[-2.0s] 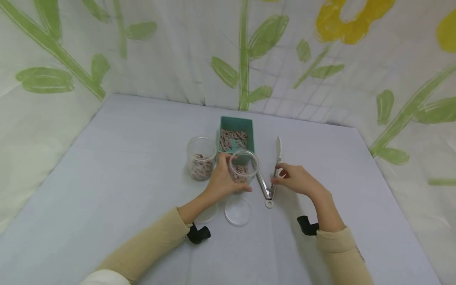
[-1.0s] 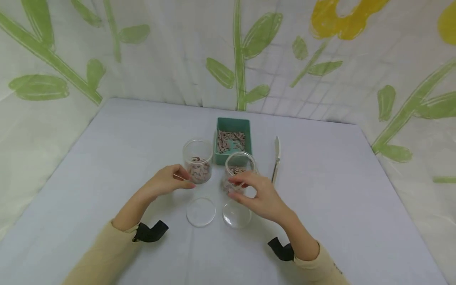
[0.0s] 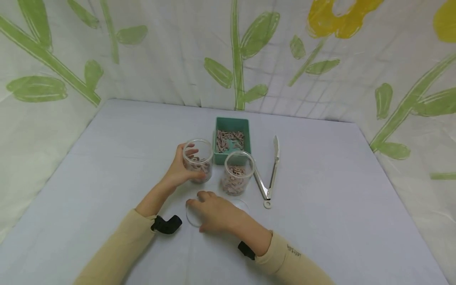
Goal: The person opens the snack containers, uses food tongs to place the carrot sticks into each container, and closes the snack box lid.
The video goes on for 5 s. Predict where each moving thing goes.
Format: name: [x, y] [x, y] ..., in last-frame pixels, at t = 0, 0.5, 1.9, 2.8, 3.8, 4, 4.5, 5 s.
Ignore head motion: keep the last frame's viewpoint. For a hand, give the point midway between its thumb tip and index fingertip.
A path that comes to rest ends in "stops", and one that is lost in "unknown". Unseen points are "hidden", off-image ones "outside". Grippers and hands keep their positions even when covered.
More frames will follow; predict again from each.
clear plastic snack container: [198, 162] [185, 168] [206, 207] [205, 207] [207, 190] [207, 188] [207, 188] [207, 184]
round clear plastic lid: [197, 213] [212, 199] [221, 204] [217, 203] [217, 185] [216, 184] [215, 183] [210, 178]
left hand: [196, 159] [184, 162] [208, 209] [206, 207] [203, 189] [203, 188] [202, 186] [202, 182]
right hand: [191, 217] [205, 199] [215, 206] [213, 204] [211, 184] stops

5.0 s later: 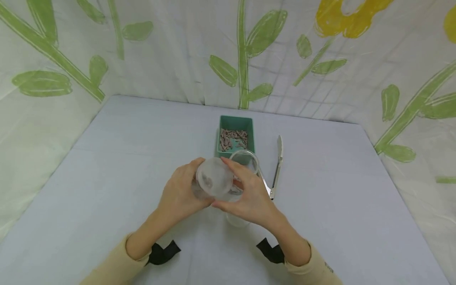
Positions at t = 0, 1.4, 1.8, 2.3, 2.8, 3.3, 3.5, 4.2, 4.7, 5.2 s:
clear plastic snack container: [210, 182] [200, 166] stops
clear plastic snack container: [244, 163] [244, 163] [244, 163] [244, 163] [244, 163] [239, 172] [240, 172] [242, 173] [242, 181] [244, 192]
round clear plastic lid: [214, 177] [200, 155] stops
round clear plastic lid: [237, 220] [237, 220] [234, 212] [236, 213] [246, 216] [266, 190] [270, 172] [269, 166] [265, 172] [262, 186]
left hand: [205, 180] [197, 164] [196, 160] [200, 154] [222, 180] [231, 180] [233, 177] [239, 178] [240, 186] [240, 197]
right hand: [214, 181] [225, 216] [232, 218] [233, 218] [243, 216] [264, 189] [267, 172] [268, 167] [264, 172] [261, 186]

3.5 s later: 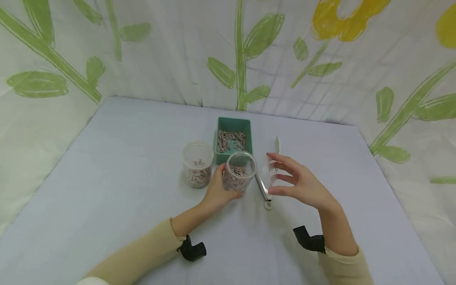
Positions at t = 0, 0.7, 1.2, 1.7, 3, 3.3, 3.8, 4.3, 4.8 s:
clear plastic snack container: [239, 173] [241, 174] [241, 181] [243, 193] [240, 187] stops
round clear plastic lid: [269, 173] [268, 167] [264, 172] [261, 186] [255, 180] [253, 180] [251, 180] [249, 179] [252, 182]
left hand: [231, 178] [237, 179] [239, 187] [238, 198] [232, 192] [232, 191] [234, 191] stops
right hand: [265, 173] [266, 167] [262, 173] [259, 186] [252, 181] [252, 181] [252, 173] [249, 179] [247, 181]

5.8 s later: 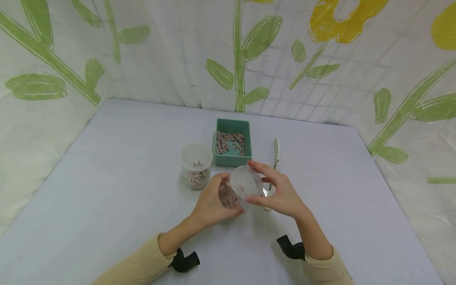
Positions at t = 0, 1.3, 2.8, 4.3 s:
clear plastic snack container: [236, 191] [240, 190] [243, 180] [242, 173]
round clear plastic lid: [247, 182] [251, 183] [246, 173] [245, 166]
left hand: [233, 194] [240, 193] [239, 179] [238, 177]
right hand: [245, 180] [244, 178] [240, 169] [237, 166]

